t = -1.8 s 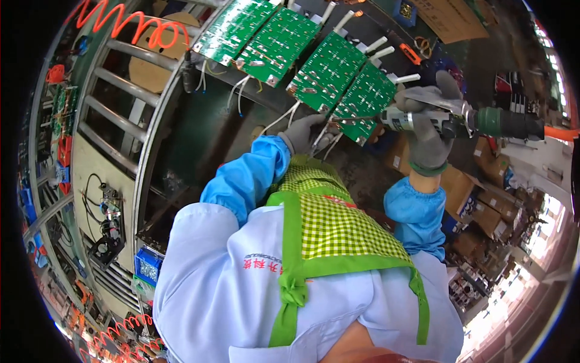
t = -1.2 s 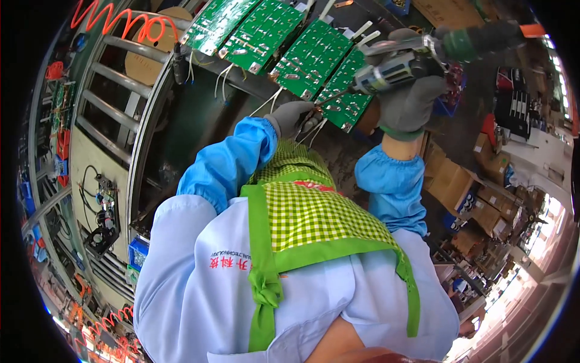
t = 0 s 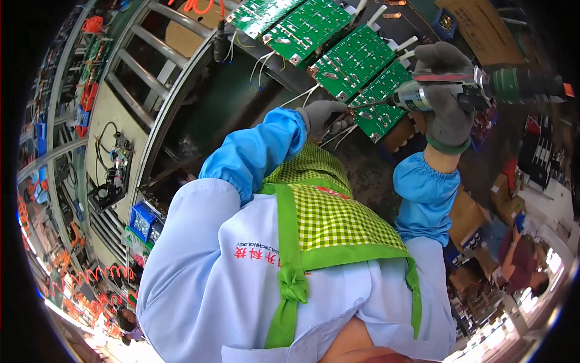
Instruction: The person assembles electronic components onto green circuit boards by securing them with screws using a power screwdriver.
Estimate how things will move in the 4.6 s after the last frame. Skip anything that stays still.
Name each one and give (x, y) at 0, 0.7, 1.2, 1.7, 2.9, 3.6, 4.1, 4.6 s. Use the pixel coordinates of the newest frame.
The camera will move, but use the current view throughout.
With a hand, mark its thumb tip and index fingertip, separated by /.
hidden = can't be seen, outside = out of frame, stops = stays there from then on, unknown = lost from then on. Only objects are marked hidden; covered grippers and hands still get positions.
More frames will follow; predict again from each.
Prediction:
pneumatic power screwdriver: (449, 93) (442, 99) (449, 95) (453, 82) (448, 122) (450, 120) (454, 110) (469, 79)
right hand: (431, 91)/(438, 49) (407, 79)/(415, 64) (464, 113)/(444, 45) (497, 75)/(453, 42) (421, 108)/(441, 76) (431, 98)/(443, 80) (446, 95)/(445, 73) (449, 52)/(450, 29)

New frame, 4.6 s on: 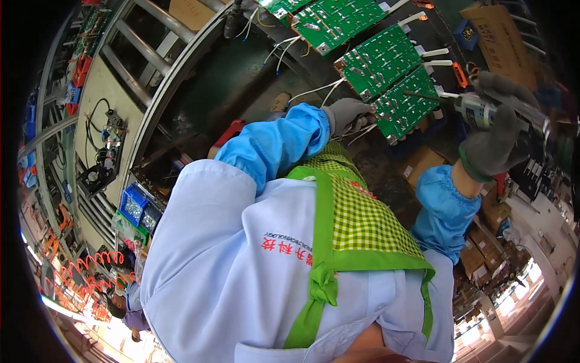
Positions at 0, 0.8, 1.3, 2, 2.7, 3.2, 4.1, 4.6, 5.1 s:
pneumatic power screwdriver: (507, 123) (517, 104) (386, 57) stops
right hand: (505, 103)/(507, 78) (516, 86)/(517, 79) (381, 59)/(377, 36) (396, 105)/(396, 96) (378, 115)/(377, 106) (379, 116)/(378, 107) (377, 112)/(377, 105) (379, 113)/(377, 106) (381, 112)/(384, 102)

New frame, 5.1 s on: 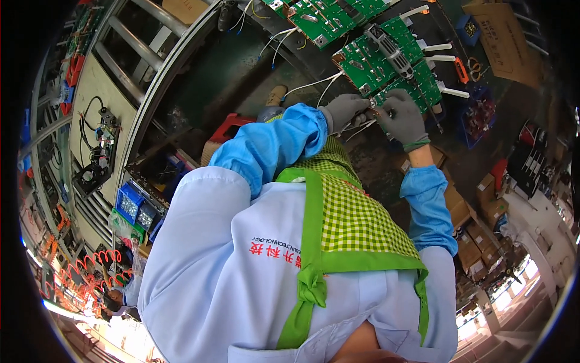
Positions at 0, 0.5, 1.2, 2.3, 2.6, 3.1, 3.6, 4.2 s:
pneumatic power screwdriver: (391, 53) (395, 47) (494, 109) (482, 141) (482, 138) (484, 148) (484, 147) (544, 93)
small metal wrench: (355, 124) (359, 124) (353, 120) (353, 119) (355, 120) (355, 119) (356, 121) (347, 109)
left hand: (368, 103)/(370, 111) (372, 104)/(374, 113) (365, 101)/(367, 108) (365, 99)/(369, 107) (366, 100)/(369, 108) (366, 102)/(370, 108) (367, 102)/(371, 108) (349, 110)/(349, 116)
right hand: (383, 108)/(386, 97) (387, 54)/(404, 33) (481, 110)/(488, 99) (454, 124)/(474, 93) (456, 125)/(472, 88) (462, 133)/(483, 101) (460, 134)/(478, 102) (533, 64)/(535, 48)

